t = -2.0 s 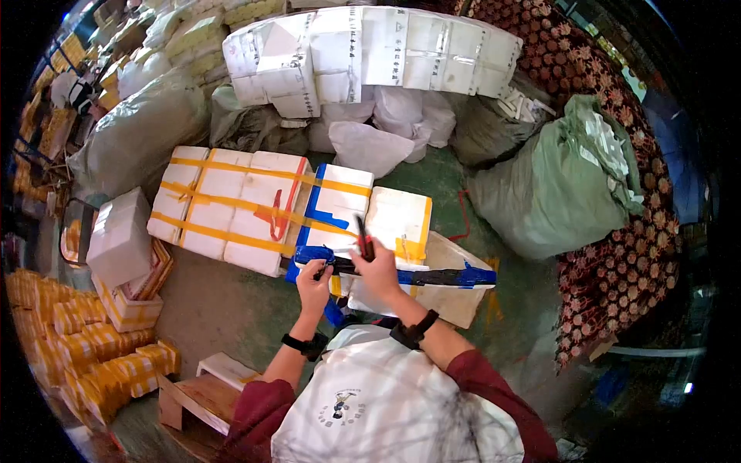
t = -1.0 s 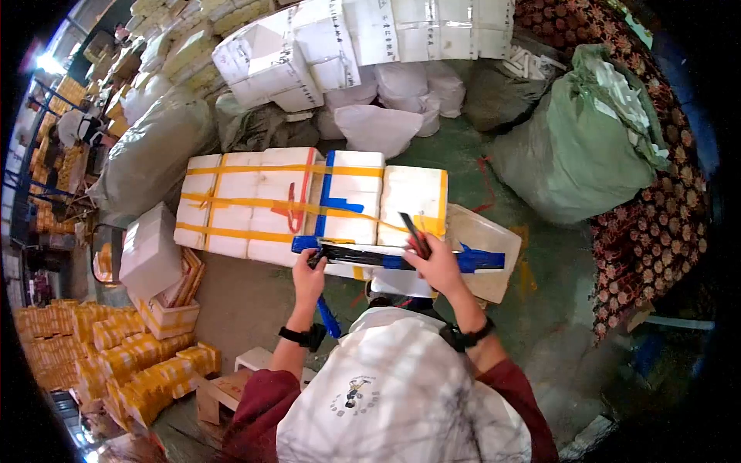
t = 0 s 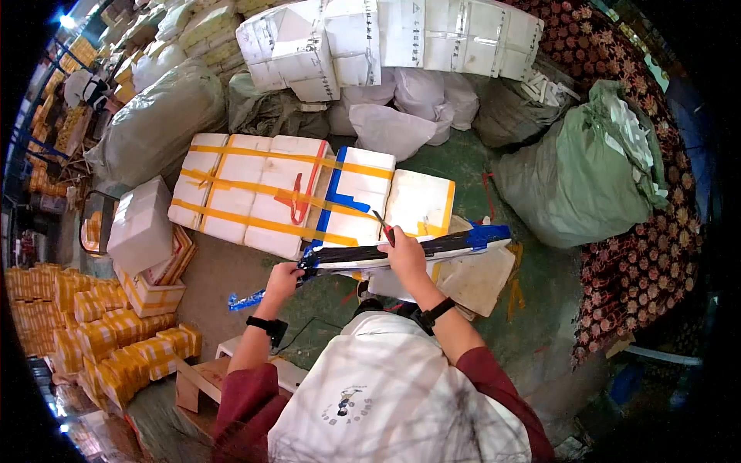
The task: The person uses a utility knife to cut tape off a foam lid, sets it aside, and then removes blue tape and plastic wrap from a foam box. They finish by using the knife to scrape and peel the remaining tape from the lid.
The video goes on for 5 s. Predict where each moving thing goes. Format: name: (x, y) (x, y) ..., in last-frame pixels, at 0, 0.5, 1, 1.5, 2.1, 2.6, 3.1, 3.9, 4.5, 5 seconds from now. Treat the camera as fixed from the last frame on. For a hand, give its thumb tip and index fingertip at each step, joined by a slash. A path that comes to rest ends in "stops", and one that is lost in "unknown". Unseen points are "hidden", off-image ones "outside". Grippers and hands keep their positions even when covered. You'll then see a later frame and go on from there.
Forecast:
white foam lid: (405, 255) (391, 253) (398, 263) (393, 263) (385, 259) (392, 241) (403, 242) (386, 245) (397, 254) (416, 239)
red and black utility knife: (388, 233) (381, 235) (390, 246) (392, 245) (427, 250) (488, 269) (449, 286) (451, 250) (483, 244) (465, 269)
blue and black tape: (308, 265) (298, 260) (310, 267) (318, 298) (318, 279) (315, 240) (373, 243) (351, 236) (371, 248) (388, 228)
left hand: (304, 271)/(299, 272) (294, 266)/(294, 264) (314, 262)/(303, 266) (295, 290)/(306, 290) (310, 274)/(311, 274) (337, 257)/(329, 263) (406, 271)/(397, 278) (379, 268)/(397, 249) (434, 260)/(430, 255) (453, 248)/(448, 245)
right hand: (380, 247)/(393, 238) (374, 249)/(389, 243) (381, 259)/(396, 252) (384, 257)/(399, 250) (410, 265)/(422, 258) (468, 273)/(476, 265) (433, 302)/(447, 280) (442, 265)/(454, 255) (469, 251)/(479, 248) (459, 273)/(453, 283)

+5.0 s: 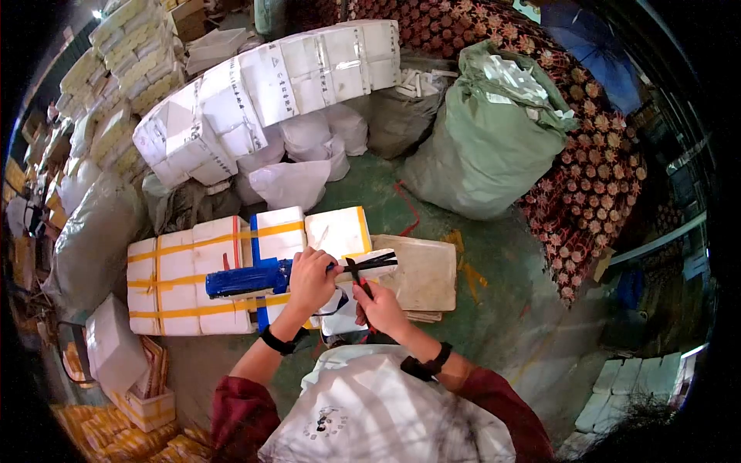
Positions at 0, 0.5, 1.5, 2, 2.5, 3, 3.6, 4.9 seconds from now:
white foam lid: (303, 275) (300, 275) (294, 268) (289, 269) (291, 269) (279, 268) (270, 273) (264, 276)
red and black utility knife: (360, 282) (348, 284) (331, 265) (327, 265) (345, 247) (317, 229) (309, 226) (286, 243)
blue and black tape: (276, 275) (271, 274) (266, 269) (262, 271) (262, 270) (256, 282) (255, 304) (268, 308)
left hand: (339, 269)/(333, 269) (327, 264)/(322, 265) (320, 254)/(315, 255) (310, 251)/(306, 253) (297, 247)/(293, 253) (277, 274)/(274, 280) (273, 328)/(269, 327) (247, 297)/(248, 293)
right hand: (354, 288)/(356, 298) (342, 284)/(343, 290) (326, 271)/(331, 275) (324, 269)/(326, 272) (336, 252)/(336, 255) (306, 229)/(313, 242) (298, 224)/(305, 235) (271, 247)/(278, 253)

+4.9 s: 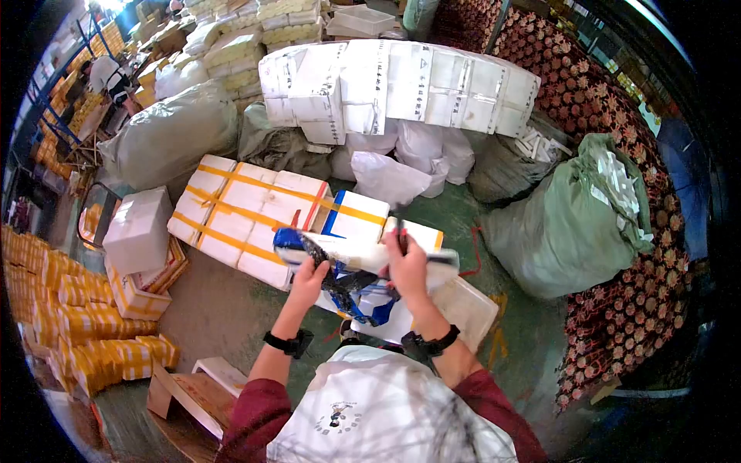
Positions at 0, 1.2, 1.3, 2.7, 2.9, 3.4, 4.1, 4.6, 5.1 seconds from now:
white foam lid: (364, 256) (349, 268) (348, 275) (402, 309) (402, 310) (400, 301) (394, 307) (406, 308) (410, 308)
red and black utility knife: (401, 237) (358, 249) (360, 263) (400, 332) (400, 332) (418, 325) (407, 328) (434, 320) (426, 329)
blue and black tape: (342, 284) (323, 291) (323, 297) (342, 352) (343, 354) (337, 321) (334, 339) (335, 344) (343, 333)
left hand: (328, 265)/(329, 261) (318, 244)/(303, 266) (314, 244)/(300, 265) (353, 335)/(351, 332) (353, 333)/(349, 330) (281, 309)/(277, 310) (334, 326)/(324, 338) (335, 336)/(327, 343) (346, 317)/(339, 313)
right hand: (387, 234)/(386, 242) (346, 258)/(358, 256) (347, 277)/(359, 264) (395, 350)/(405, 341) (395, 351)/(404, 340) (406, 344)/(418, 337) (399, 345)/(413, 337) (419, 342)/(431, 332) (416, 346)/(430, 338)

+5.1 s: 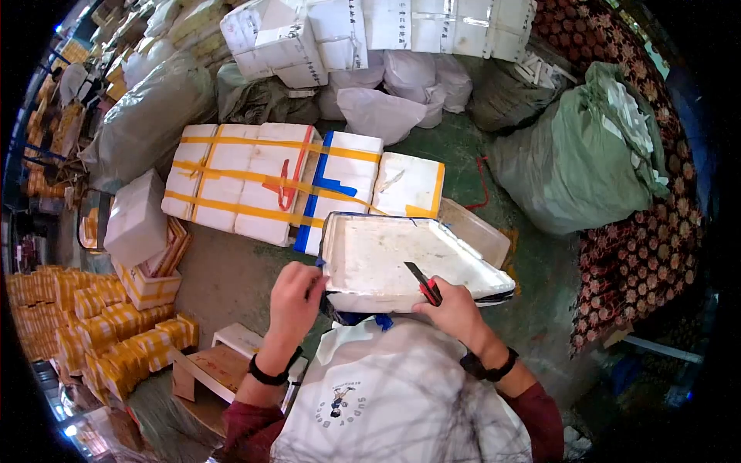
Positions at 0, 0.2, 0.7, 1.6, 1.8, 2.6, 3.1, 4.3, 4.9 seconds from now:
white foam lid: (405, 262) (408, 264) (406, 264) (405, 258) (409, 255) (391, 259) (395, 260) (381, 263) (371, 262)
red and black utility knife: (426, 286) (427, 288) (426, 288) (433, 282) (443, 279) (435, 261) (470, 264) (468, 273) (467, 286)
blue and black tape: (328, 301) (334, 310) (325, 306) (331, 302) (333, 299) (360, 279) (346, 255) (335, 257) (313, 239)
left hand: (329, 282)/(321, 279) (344, 303)/(339, 293) (310, 290)/(300, 294) (330, 285)/(318, 295) (329, 286)/(323, 295) (337, 270)/(337, 274) (318, 255)/(320, 259) (333, 259)/(332, 243) (341, 227)/(337, 235)
right hand: (415, 307)/(432, 295) (416, 310)/(431, 297) (415, 308)/(431, 297) (417, 303)/(434, 292) (426, 301)/(441, 289) (412, 281)/(423, 265) (445, 284)/(445, 266) (448, 294)/(448, 275) (452, 303)/(456, 283)

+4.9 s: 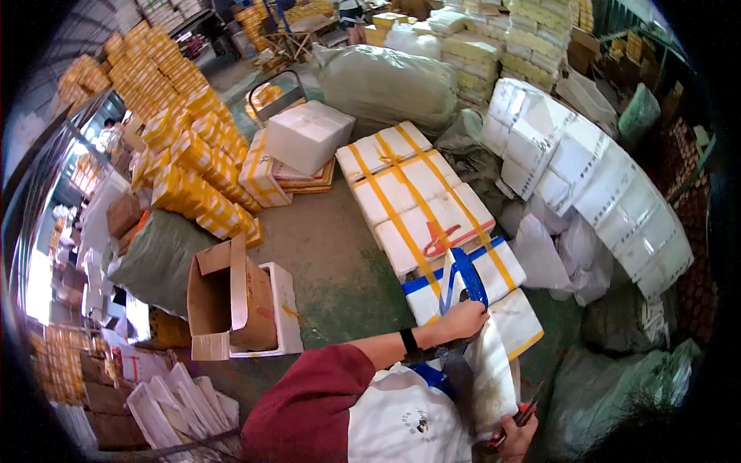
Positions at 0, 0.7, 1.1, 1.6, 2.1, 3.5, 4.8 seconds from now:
white foam lid: (486, 353) (480, 339) (485, 345) (497, 347) (512, 345) (495, 351) (500, 354)
red and black utility knife: (523, 416) (528, 412) (524, 421) (533, 432) (528, 353) (520, 360) (512, 363)
blue and black tape: (463, 303) (450, 301) (459, 302) (470, 278) (491, 320) (489, 300) (501, 336)
left hand: (489, 315)/(477, 316) (460, 294)/(452, 300) (481, 294)/(467, 297) (468, 276)/(472, 278) (502, 327)/(497, 333) (501, 304)/(494, 302) (495, 352)/(477, 351)
right hand: (508, 417)/(517, 409) (505, 422)/(510, 416) (504, 421)/(514, 413) (521, 434)/(529, 425) (519, 347)/(526, 342) (500, 361)/(507, 361) (494, 359)/(496, 364)

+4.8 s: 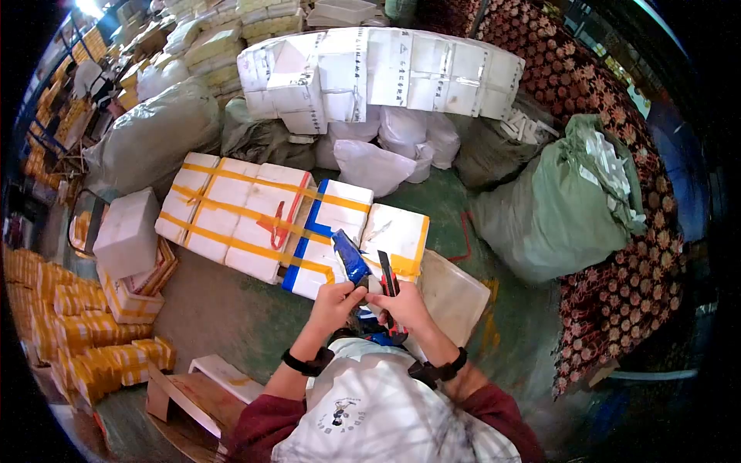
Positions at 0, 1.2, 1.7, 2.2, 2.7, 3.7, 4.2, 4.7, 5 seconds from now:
white foam lid: (370, 287) (410, 298) (426, 310) (442, 286) (417, 282) (426, 286) (427, 285) (440, 292) (435, 298)
red and black utility knife: (389, 284) (381, 293) (376, 294) (376, 307) (379, 304) (378, 308) (378, 308) (392, 305) (383, 309)
blue and black tape: (357, 272) (356, 262) (355, 277) (356, 284) (353, 278) (336, 300) (335, 298) (359, 296) (349, 302)
left hand: (363, 289)/(349, 301) (360, 293)/(355, 291) (349, 285)/(340, 294) (333, 303)/(331, 319) (361, 302)/(349, 312) (345, 316)/(331, 314) (336, 318)/(326, 319) (317, 299)/(312, 309) (354, 310)/(341, 307)
right hand: (368, 296)/(377, 297) (367, 311)/(379, 314) (366, 312)/(381, 311) (378, 323)/(385, 319) (376, 321)/(385, 313) (373, 329)/(384, 323) (374, 329)/(384, 323) (385, 324)/(396, 320) (378, 326)/(389, 322)

